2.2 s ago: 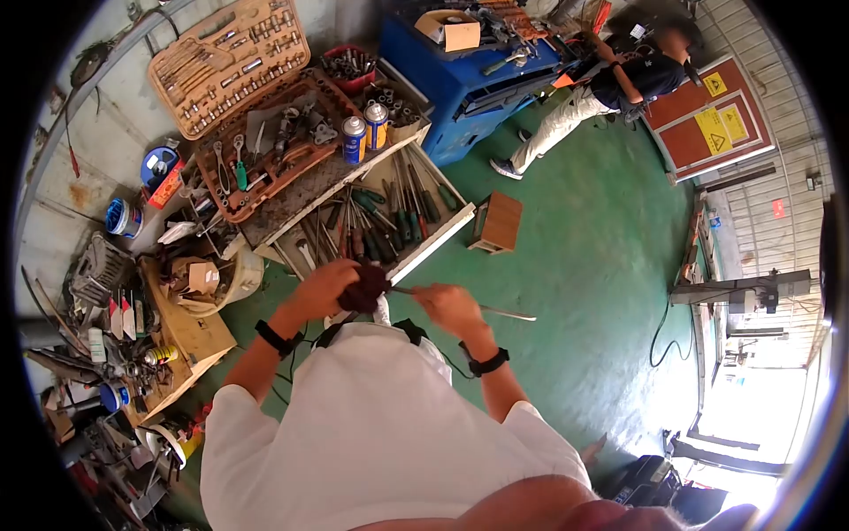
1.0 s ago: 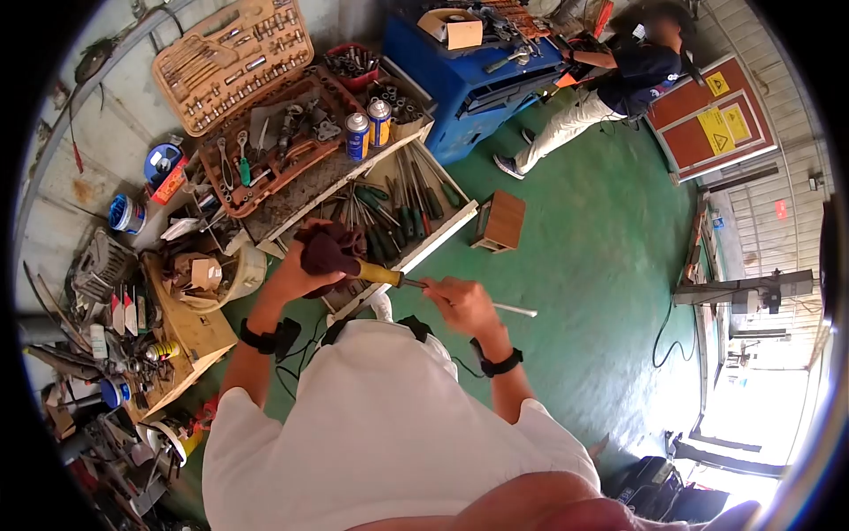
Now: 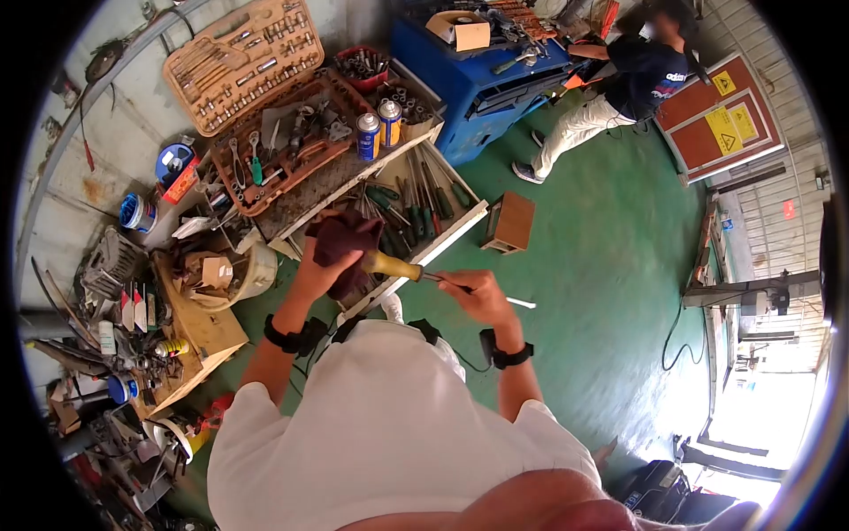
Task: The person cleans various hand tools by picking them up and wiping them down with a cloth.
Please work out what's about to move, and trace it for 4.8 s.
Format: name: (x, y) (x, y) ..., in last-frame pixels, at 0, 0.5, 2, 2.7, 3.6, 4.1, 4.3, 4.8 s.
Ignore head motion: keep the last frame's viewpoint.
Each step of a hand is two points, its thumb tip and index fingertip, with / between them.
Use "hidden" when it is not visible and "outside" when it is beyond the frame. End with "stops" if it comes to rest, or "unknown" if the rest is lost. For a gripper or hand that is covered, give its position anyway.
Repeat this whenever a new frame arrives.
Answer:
dark maroon cloth: (345, 242) (395, 292) (384, 289) (312, 236) (346, 257) (362, 264) (333, 258) (372, 287)
long yellow-handled screwdriver: (440, 279) (466, 285) (450, 312) (474, 287) (413, 284) (385, 269) (360, 262) (338, 280)
left hand: (352, 251)/(344, 227) (402, 315)/(409, 279) (390, 289)/(393, 251) (302, 223)/(307, 213) (362, 265)/(343, 211) (392, 277)/(391, 255) (385, 271)/(381, 259) (376, 303)/(373, 264)
right hand: (442, 286)/(441, 275) (438, 297)/(439, 292) (426, 311)/(430, 309) (477, 294)/(480, 286) (424, 296)/(419, 283) (410, 299)/(401, 286) (412, 294)/(409, 271) (397, 295)/(418, 299)

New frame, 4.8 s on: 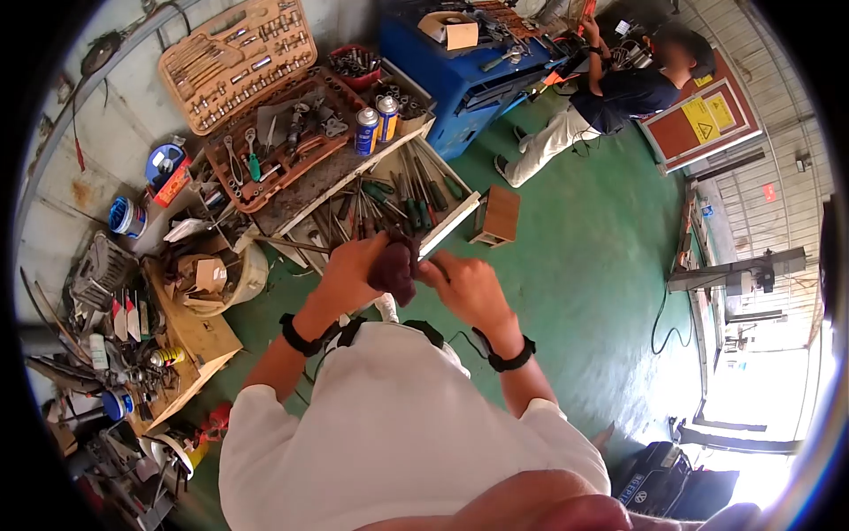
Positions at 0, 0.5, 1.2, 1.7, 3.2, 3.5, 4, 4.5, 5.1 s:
dark maroon cloth: (394, 265) (306, 277) (274, 273) (288, 280) (350, 243) (355, 236) (329, 241) (289, 243) (297, 236)
long yellow-handled screwdriver: (366, 256) (390, 301) (417, 245) (420, 211) (392, 202) stops
brown-handled screwdriver: hidden hidden hidden hidden hidden hidden hidden (367, 226) (376, 245)
left hand: (398, 281)/(395, 243) (306, 283)/(292, 258) (282, 280)/(277, 258) (304, 289)/(290, 266) (342, 258)/(346, 220) (351, 262)/(352, 209) (329, 260)/(333, 224) (292, 254)/(288, 235) (298, 247)/(298, 222)
right hand: (422, 268)/(440, 274) (489, 311)/(489, 317) (444, 264)/(452, 272) (426, 232)/(429, 241) (363, 264)/(357, 229) (356, 245)/(360, 226) (326, 254)/(330, 234) (359, 238)/(366, 220) (375, 262)/(379, 264)

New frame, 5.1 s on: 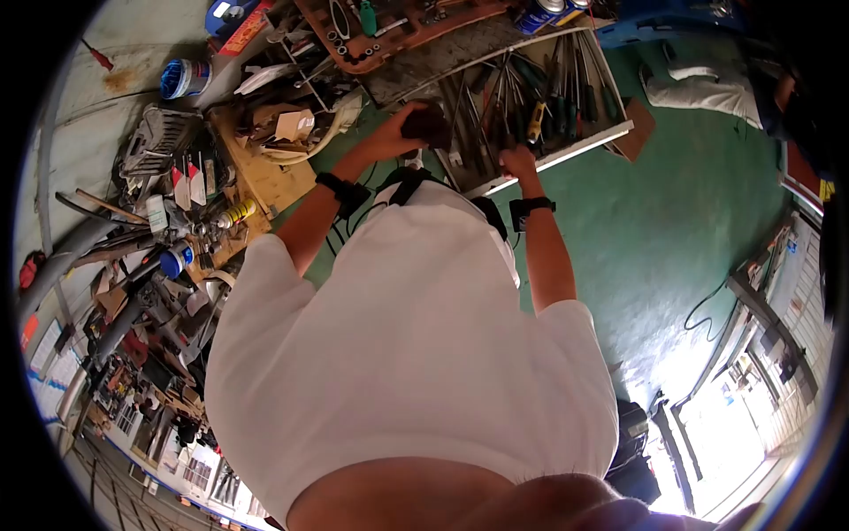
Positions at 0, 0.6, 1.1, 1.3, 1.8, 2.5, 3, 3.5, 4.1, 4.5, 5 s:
dark maroon cloth: (426, 126) (506, 166) (493, 135) (457, 91) (558, 136) (564, 153) (566, 145) (556, 160) (563, 159) (560, 164) (546, 181)
brown-handled screwdriver: (508, 137) (511, 164) (513, 154) (558, 168) (548, 111) (579, 146) (575, 137) (571, 135) (564, 133) (571, 144) (550, 163)
left hand: (426, 142)/(429, 107) (492, 180)/(528, 148) (483, 147)/(508, 123) (452, 113)/(464, 85) (551, 159)/(568, 110) (568, 181)/(579, 152) (564, 170)/(575, 141) (562, 177)/(577, 120) (577, 120)/(578, 123) (582, 147)/(569, 137) (564, 178)/(563, 170)
right hand: (503, 157)/(505, 159) (510, 175)/(522, 167) (527, 180)/(541, 175) (569, 199)/(581, 198) (540, 159)/(549, 137) (585, 177)/(568, 128) (560, 159)/(555, 117) (567, 162)/(562, 138) (553, 169)/(569, 128) (547, 165)/(565, 131) (559, 187)/(549, 151)

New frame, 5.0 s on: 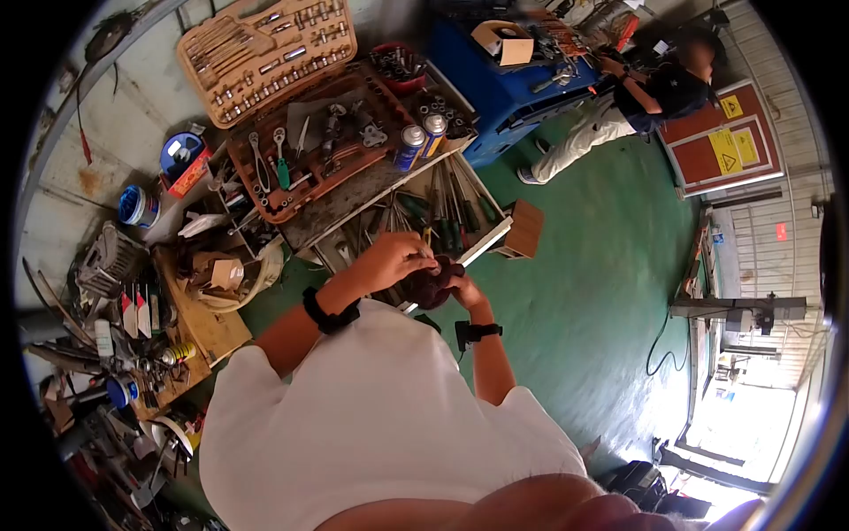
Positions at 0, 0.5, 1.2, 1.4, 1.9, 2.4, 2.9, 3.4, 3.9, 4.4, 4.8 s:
dark maroon cloth: (432, 283) (454, 261) (439, 262) (434, 278) (441, 285) (458, 297) (456, 276) (453, 291) (462, 310) (454, 290) (465, 257)
brown-handled screwdriver: (426, 263) (428, 226) (420, 239) (414, 245) (405, 252) (420, 250) (425, 288) (410, 238) (444, 280) (421, 252) (447, 207)
left hand: (431, 265)/(429, 259) (422, 221)/(425, 218) (413, 195)/(398, 230) (410, 190)/(393, 228) (401, 187)/(388, 232) (394, 174)/(386, 224) (433, 301)/(410, 306) (399, 206)/(392, 242) (442, 202)/(420, 244) (430, 181)/(429, 229) (463, 238)/(455, 210)
right hand: (443, 284)/(430, 259) (470, 260)/(459, 235) (426, 279)/(431, 237) (439, 294)/(417, 269) (468, 303)/(413, 262) (460, 276)/(446, 309) (445, 312)/(426, 262) (478, 305)/(431, 287) (494, 302)/(431, 294) (465, 334)/(415, 281) (432, 258)/(450, 235)

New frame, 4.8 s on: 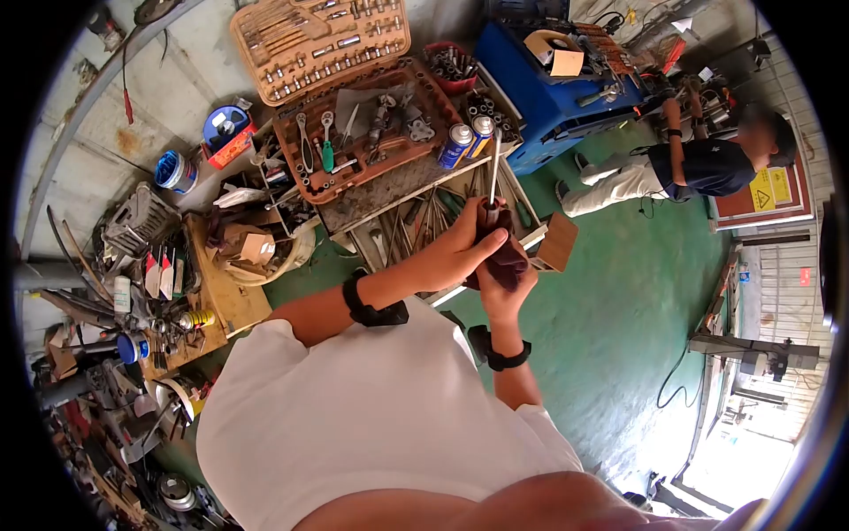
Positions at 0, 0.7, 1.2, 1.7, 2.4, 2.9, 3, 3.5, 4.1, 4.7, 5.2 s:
dark maroon cloth: (504, 255) (469, 239) (449, 242) (448, 251) (436, 246) (475, 284) (472, 283) (547, 267) (443, 285) (418, 278) (438, 282)
brown-handled screwdriver: (492, 203) (459, 185) (455, 192) (429, 178) (403, 214) (454, 258) (465, 257) (443, 250) (432, 282) (415, 278) (423, 286)
left hand: (505, 234)/(500, 207) (460, 191)/(478, 181) (441, 183)/(464, 207) (406, 164)/(438, 196) (371, 205)/(399, 216) (432, 227)/(440, 242) (436, 229)/(435, 237) (436, 273)/(414, 248) (417, 299)/(411, 281) (396, 292)/(397, 274) (418, 296)/(415, 269)
right hand: (471, 252)/(491, 232) (443, 245)/(465, 209) (433, 249)/(450, 203) (436, 261)/(439, 227) (424, 263)/(428, 230) (458, 295)/(442, 262) (458, 284)/(448, 260) (564, 255)/(552, 230) (447, 292)/(443, 273) (422, 288)/(419, 269) (436, 292)/(435, 278)

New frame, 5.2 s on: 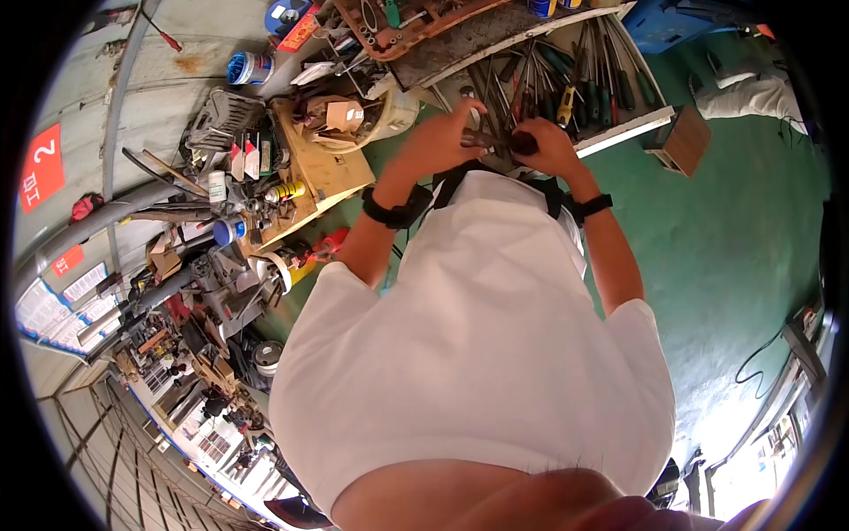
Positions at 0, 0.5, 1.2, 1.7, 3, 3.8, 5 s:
dark maroon cloth: (523, 142) (507, 133) (556, 131) (562, 155) (545, 157) (500, 139) (387, 75)
brown-handled screwdriver: (497, 142) (476, 114) (528, 131) (538, 147) hidden hidden hidden
left hand: (484, 152)/(481, 118) (478, 115)/(484, 93) (515, 143)/(510, 121) (514, 152)/(514, 134) (484, 145)/(487, 133) (479, 158)/(490, 111) (396, 81)/(380, 80)
right hand: (519, 154)/(520, 136) (496, 146)/(496, 126) (544, 143)/(546, 106) (549, 162)/(544, 129) (544, 129)/(549, 141) (512, 108)/(518, 112) (415, 66)/(409, 58)

